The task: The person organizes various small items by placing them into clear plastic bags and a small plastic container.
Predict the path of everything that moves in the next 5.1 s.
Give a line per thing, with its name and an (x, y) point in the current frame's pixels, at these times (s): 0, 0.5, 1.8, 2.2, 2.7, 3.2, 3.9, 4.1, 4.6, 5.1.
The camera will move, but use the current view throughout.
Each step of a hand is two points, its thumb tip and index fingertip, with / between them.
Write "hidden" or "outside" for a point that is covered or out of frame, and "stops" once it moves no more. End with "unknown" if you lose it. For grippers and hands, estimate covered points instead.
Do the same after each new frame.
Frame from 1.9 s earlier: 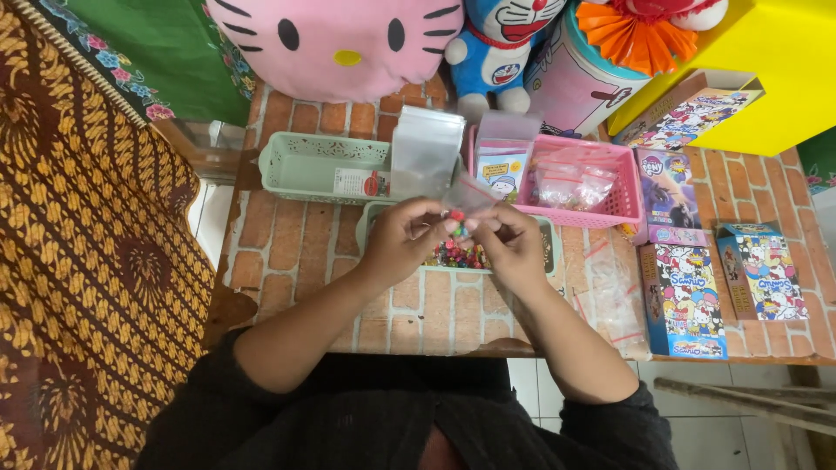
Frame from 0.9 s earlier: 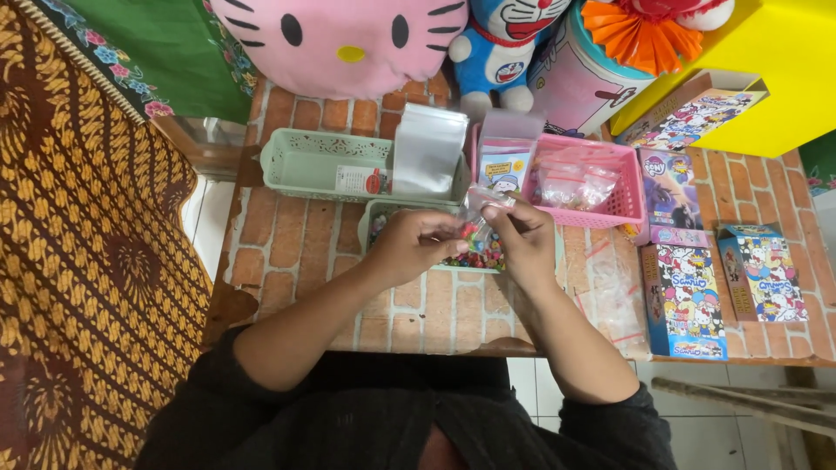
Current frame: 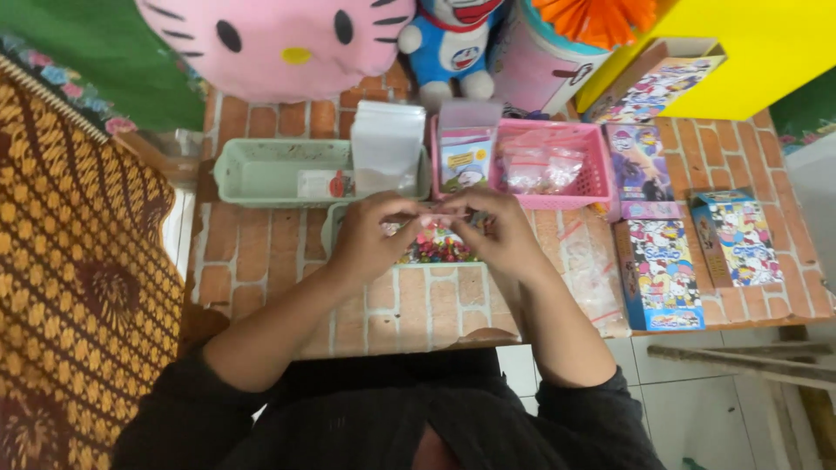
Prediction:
small clear zip bag with colorful trinkets: (435, 222) (557, 167) (555, 160) (568, 154) (554, 158) (554, 158) (554, 158) (554, 158) hidden hidden
small empty clear zip bag: hidden hidden hidden hidden hidden (585, 263) (575, 252) (573, 241) (478, 168) (426, 185)
left hand: (429, 222)/(428, 212) (545, 163)/(557, 152) (543, 152)/(550, 145) (550, 156)/(561, 138) (590, 217)/(597, 220) (570, 262)/(566, 260) (548, 248)/(557, 244) (560, 244)/(570, 232) (463, 186)/(469, 180) (423, 197)/(416, 188)
right hand: (445, 224)/(437, 209) (580, 168)/(573, 159) (568, 168)/(570, 157) (593, 153)/(595, 143) (581, 252)/(588, 242) (579, 278)/(591, 264) (593, 256)/(589, 253) (589, 236)/(596, 233) (487, 156)/(491, 149) (434, 184)/(431, 172)

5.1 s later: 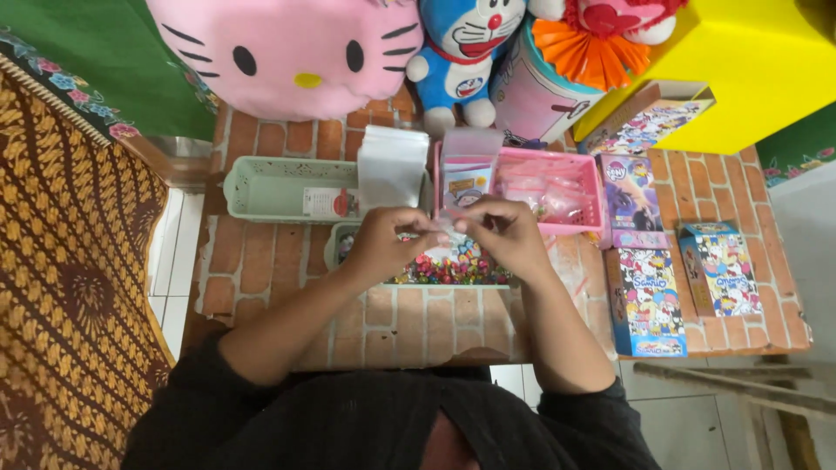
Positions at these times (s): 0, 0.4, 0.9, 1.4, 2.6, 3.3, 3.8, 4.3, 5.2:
left hand: (443, 241)/(436, 230) (447, 246)/(440, 234) (446, 239)/(446, 229) (441, 241)/(446, 230) (435, 239)/(443, 224) (431, 236)/(434, 226) (419, 229)/(428, 223) (421, 224)/(433, 207) (437, 243)/(441, 238)
right hand: (455, 228)/(453, 217) (445, 238)/(462, 231) (459, 226)/(465, 220) (448, 234)/(468, 229) (455, 233)/(457, 219) (451, 237)/(454, 225) (457, 228)/(455, 227) (451, 248)/(468, 231) (427, 251)/(459, 232)

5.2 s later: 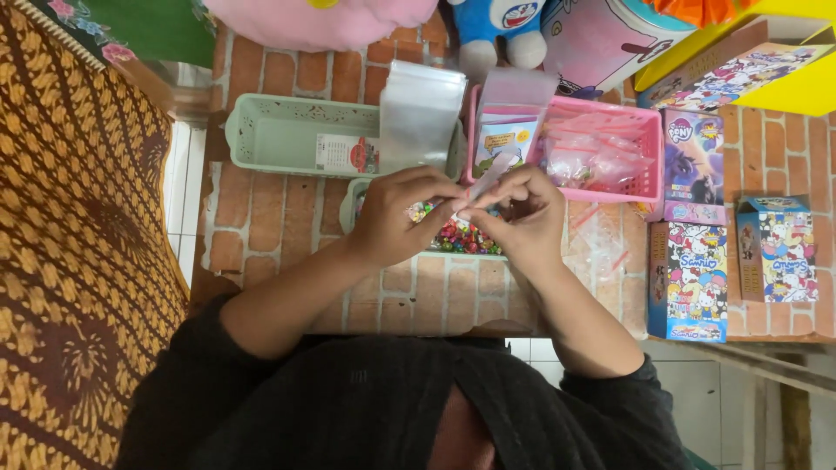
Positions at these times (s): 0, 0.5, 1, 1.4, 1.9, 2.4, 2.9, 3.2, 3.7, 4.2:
small empty clear zip bag: (483, 183) (476, 176) (455, 191) (451, 180) (462, 167) (459, 179) (467, 179) stops
left hand: (463, 202)/(469, 197) (458, 197)/(461, 189) (460, 201)/(460, 193) (458, 195)/(461, 186) (445, 193)/(452, 176) (440, 180)/(437, 143) (443, 178)/(446, 158) (439, 174)/(441, 164) (448, 185)/(447, 173) (446, 179)/(444, 166)
right hand: (450, 209)/(489, 191) (468, 195)/(467, 196) (468, 196)/(479, 197) (474, 195)/(461, 202) (487, 183)/(477, 191) (493, 193)/(480, 204) (488, 199)/(494, 191) (483, 206)/(494, 187) (478, 201)/(486, 195) (486, 200)/(496, 191)

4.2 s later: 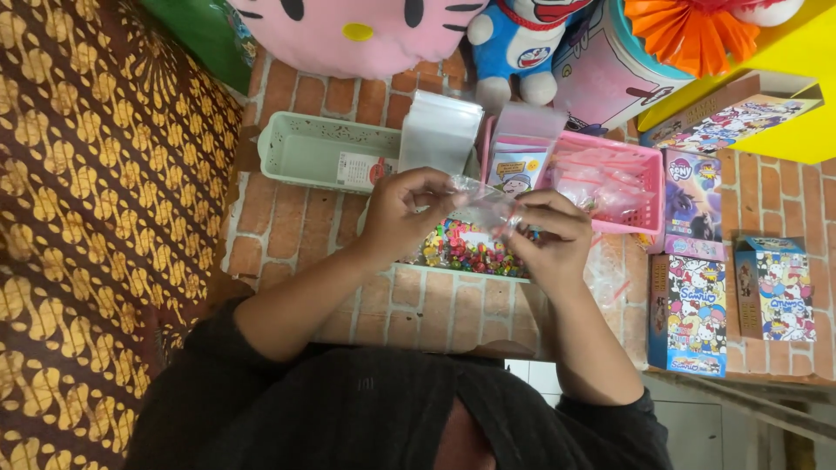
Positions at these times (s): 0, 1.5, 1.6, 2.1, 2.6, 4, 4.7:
small empty clear zip bag: (481, 205) (469, 224) (469, 225) (464, 227) (443, 208) (420, 218) (424, 221)
left hand: (461, 200)/(460, 189) (476, 241)/(492, 206) (477, 243)/(490, 211) (477, 247)/(486, 215) (459, 231)/(470, 188) (439, 241)/(447, 198) (444, 246)/(449, 200)
right hand: (496, 222)/(506, 214) (477, 223)/(475, 220) (478, 223)/(480, 224) (475, 226)/(476, 221) (489, 237)/(494, 214) (458, 254)/(447, 248) (464, 243)/(464, 218)

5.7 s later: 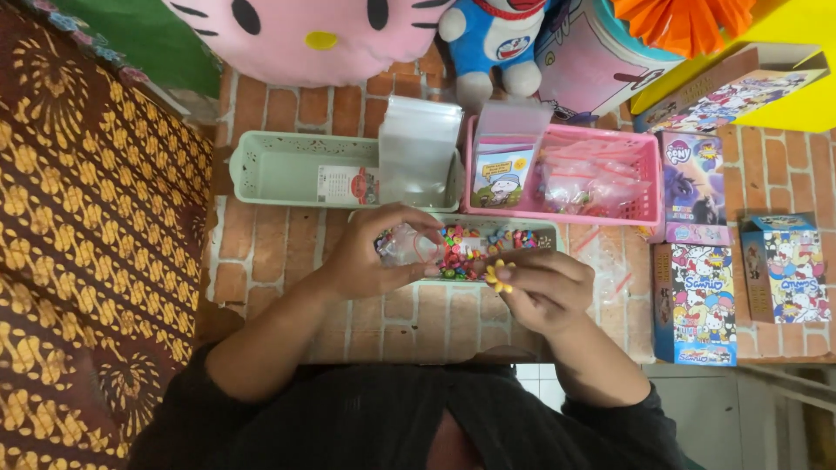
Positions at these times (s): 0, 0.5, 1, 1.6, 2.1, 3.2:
right hand: (496, 279)/(496, 276) (509, 301)/(556, 256) (493, 298)/(538, 275) (487, 288)/(534, 284) (488, 293)/(535, 290) (492, 302)/(500, 278)

